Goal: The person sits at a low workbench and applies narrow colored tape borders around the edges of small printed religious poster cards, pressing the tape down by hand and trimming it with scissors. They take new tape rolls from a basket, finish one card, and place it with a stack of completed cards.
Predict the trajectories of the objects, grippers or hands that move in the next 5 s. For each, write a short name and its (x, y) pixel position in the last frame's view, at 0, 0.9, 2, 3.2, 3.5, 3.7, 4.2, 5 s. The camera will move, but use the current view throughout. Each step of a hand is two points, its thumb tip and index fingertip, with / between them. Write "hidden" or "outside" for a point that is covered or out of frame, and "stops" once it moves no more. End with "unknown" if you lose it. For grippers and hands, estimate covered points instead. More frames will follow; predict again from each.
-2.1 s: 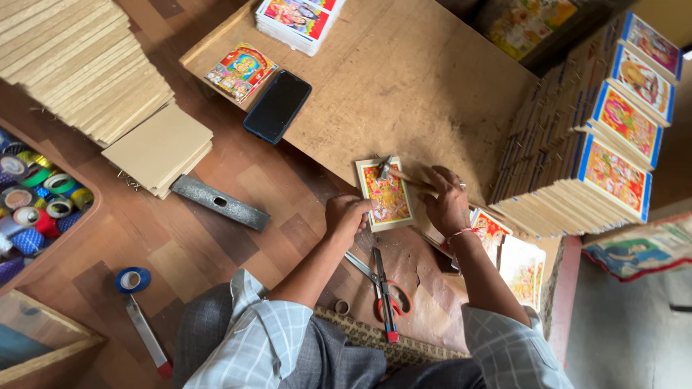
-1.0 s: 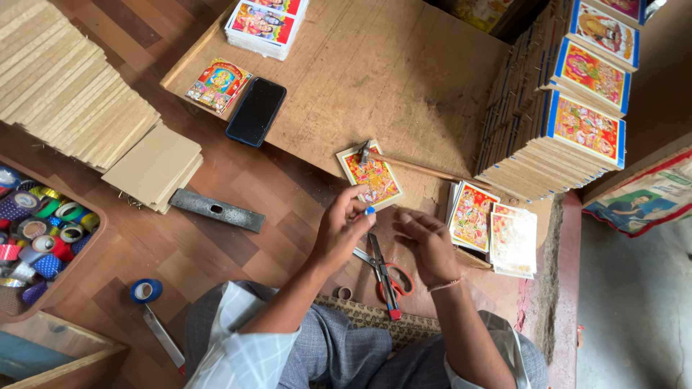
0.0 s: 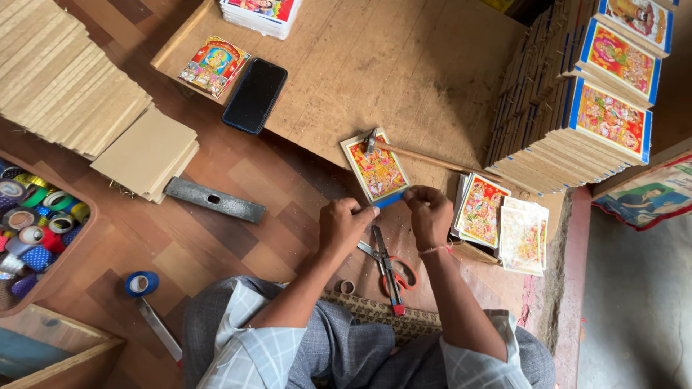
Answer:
utility knife with red end: (388, 270) (388, 270) (388, 270) (390, 277) (402, 239) (390, 220) (385, 208) (385, 258)
left hand: (375, 210)/(361, 224) (370, 204)/(369, 208) (367, 206)/(368, 208) (378, 197)/(368, 180) (375, 194)/(380, 182) (376, 195)/(381, 179) (373, 195)/(381, 179) (369, 194)/(379, 182)
right hand: (408, 194)/(410, 194) (414, 189)/(416, 189) (414, 189)/(420, 179) (379, 246)/(388, 236) (401, 240)/(399, 211) (394, 230)/(383, 201) (393, 222)/(382, 195) (390, 225)/(391, 222)

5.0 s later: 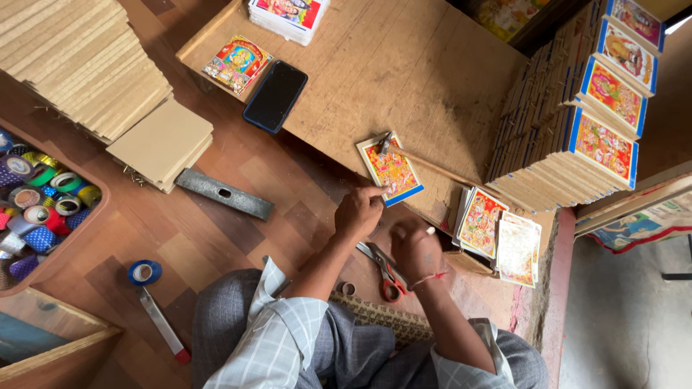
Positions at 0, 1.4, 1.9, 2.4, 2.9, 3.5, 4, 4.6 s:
small blue tape roll: hidden hidden hidden (397, 212) (395, 216) (382, 208) stops
utility knife with red end: (387, 263) (412, 268) stops
left hand: (376, 200)/(385, 189) (380, 221)/(370, 219) (380, 206)/(378, 210) (398, 222)/(399, 182) (398, 220)/(386, 218) (386, 205)/(366, 216) (384, 204)/(382, 207) (383, 204)/(382, 208)
right hand: (394, 231)/(394, 228) (434, 187)/(455, 171) (420, 204)/(425, 187) (413, 210)/(402, 210) (402, 215)/(400, 214) (423, 194)/(424, 195) (423, 194)/(425, 196) (421, 194)/(440, 189)

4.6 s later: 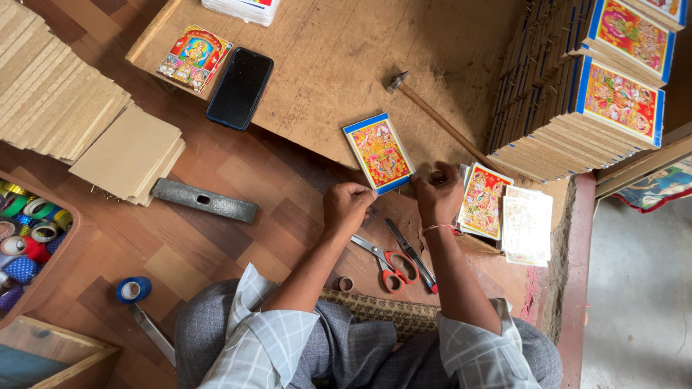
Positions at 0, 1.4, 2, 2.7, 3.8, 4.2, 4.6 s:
board-backed religious poster card: (379, 155) (372, 150) (363, 151) (377, 149) (382, 151) stops
utility knife with red end: (412, 255) (412, 255) (412, 255) (400, 237) (402, 230) (385, 205) (383, 203)
left hand: (374, 191)/(374, 195) (350, 192)/(347, 188) (356, 176)/(346, 173) (372, 185)/(371, 166) (371, 185)/(375, 168) stops
right hand: (416, 175)/(436, 167) (418, 164)/(419, 161) (372, 263)/(375, 260) (402, 235)/(401, 236) (398, 216)/(400, 192) (383, 207)/(377, 188) (382, 206)/(377, 187)

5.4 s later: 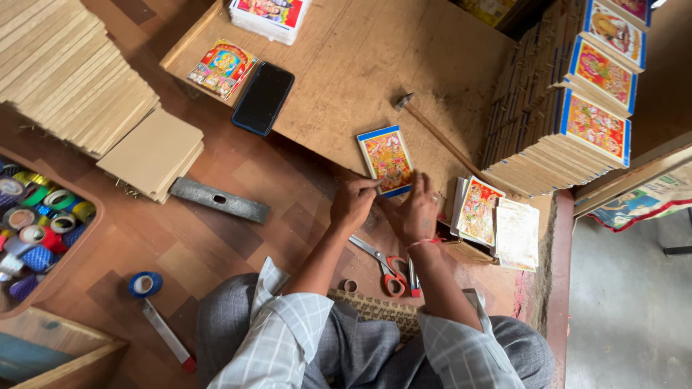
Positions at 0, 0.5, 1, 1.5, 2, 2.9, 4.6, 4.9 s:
board-backed religious poster card: (387, 162) (387, 160) (524, 152) (590, 129) (589, 126) (599, 124) stops
small blue tape roll: hidden hidden (356, 186) (356, 189) (360, 190) hidden hidden (320, 176)
left hand: (371, 188)/(380, 179) (363, 180)/(364, 174) (360, 167)/(361, 171) (360, 172)/(360, 174) (364, 174)/(365, 174) (353, 151)/(353, 153) (262, 152)/(257, 152) (328, 162)/(317, 156)
right hand: (381, 198)/(413, 174) (373, 195)/(400, 174) (518, 204)/(547, 165) (577, 176)/(614, 136) (592, 165)/(616, 133) (436, 220)/(448, 203) (390, 222)/(395, 202) (432, 222)/(441, 205)

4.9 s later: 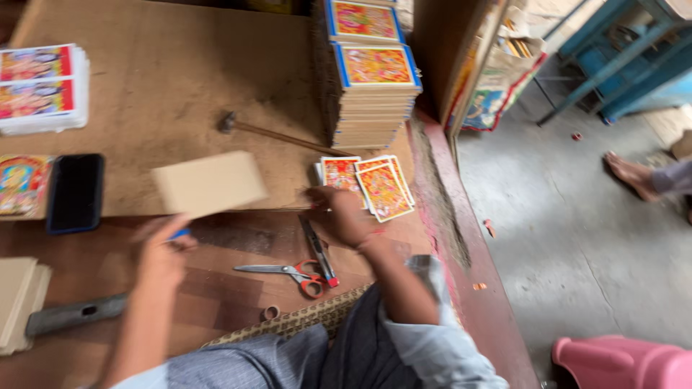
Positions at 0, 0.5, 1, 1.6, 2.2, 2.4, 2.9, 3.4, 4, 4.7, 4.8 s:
small blue tape roll: (178, 233) (224, 245) (264, 233) (245, 231) (246, 228) (246, 229) (246, 227) (248, 225) (246, 226) stops
plain tan backing board: (210, 185) (245, 199) (249, 197) (247, 191) (244, 196) (244, 196) (243, 197) (251, 197) (252, 197) (244, 196) (245, 197)
red and yellow religious print: (384, 192) (383, 186) (326, 146) (248, 198) (247, 193) (246, 193) (247, 193) (254, 194) (254, 195) (248, 194) (248, 194)
left hand: (178, 217)/(166, 217) (221, 223)/(225, 229) (261, 214)/(262, 220) (243, 208)/(246, 221) (246, 209)/(249, 215) (246, 209)/(249, 215) (246, 209)/(249, 216) (246, 208)/(249, 214) (245, 208)/(248, 215) (240, 207)/(244, 214) (240, 207)/(243, 214)
right hand: (307, 216)/(309, 196) (390, 219)/(385, 205) (353, 157)/(355, 153) (263, 221)/(251, 213) (259, 218)/(252, 210) (260, 218)/(252, 211) (258, 219)/(250, 211) (289, 206)/(292, 193) (290, 201)/(292, 199) (283, 198)/(284, 195) (284, 200)/(283, 194)

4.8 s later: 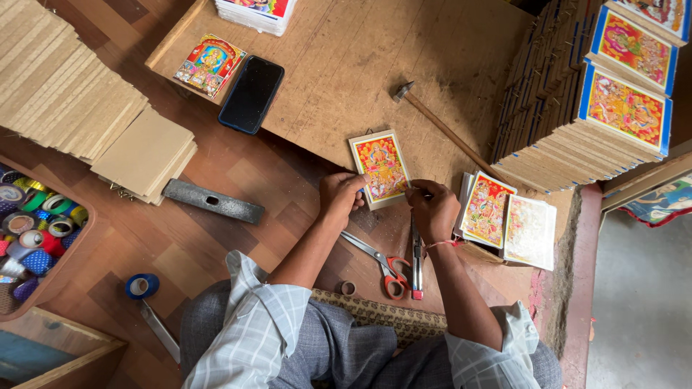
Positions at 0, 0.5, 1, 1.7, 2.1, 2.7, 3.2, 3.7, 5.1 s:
small blue tape roll: (359, 194) (360, 194) (361, 194) (360, 194) (360, 193) (362, 194) (362, 198) (361, 197) (343, 201)
left hand: (368, 176)/(366, 183) (369, 177)/(367, 182) (369, 177)/(367, 184) (368, 177)/(367, 183) (368, 176)/(367, 182) (370, 177)/(368, 183) (373, 179)/(367, 188) (373, 179)/(368, 188) (358, 186)/(350, 194)
right hand: (411, 191)/(412, 184) (394, 211)/(398, 190) (396, 204)/(395, 189) (395, 205)/(395, 191) (393, 205)/(395, 190) (396, 207)/(403, 186) (395, 206)/(403, 188) (395, 205)/(402, 191) (390, 201)/(398, 183)

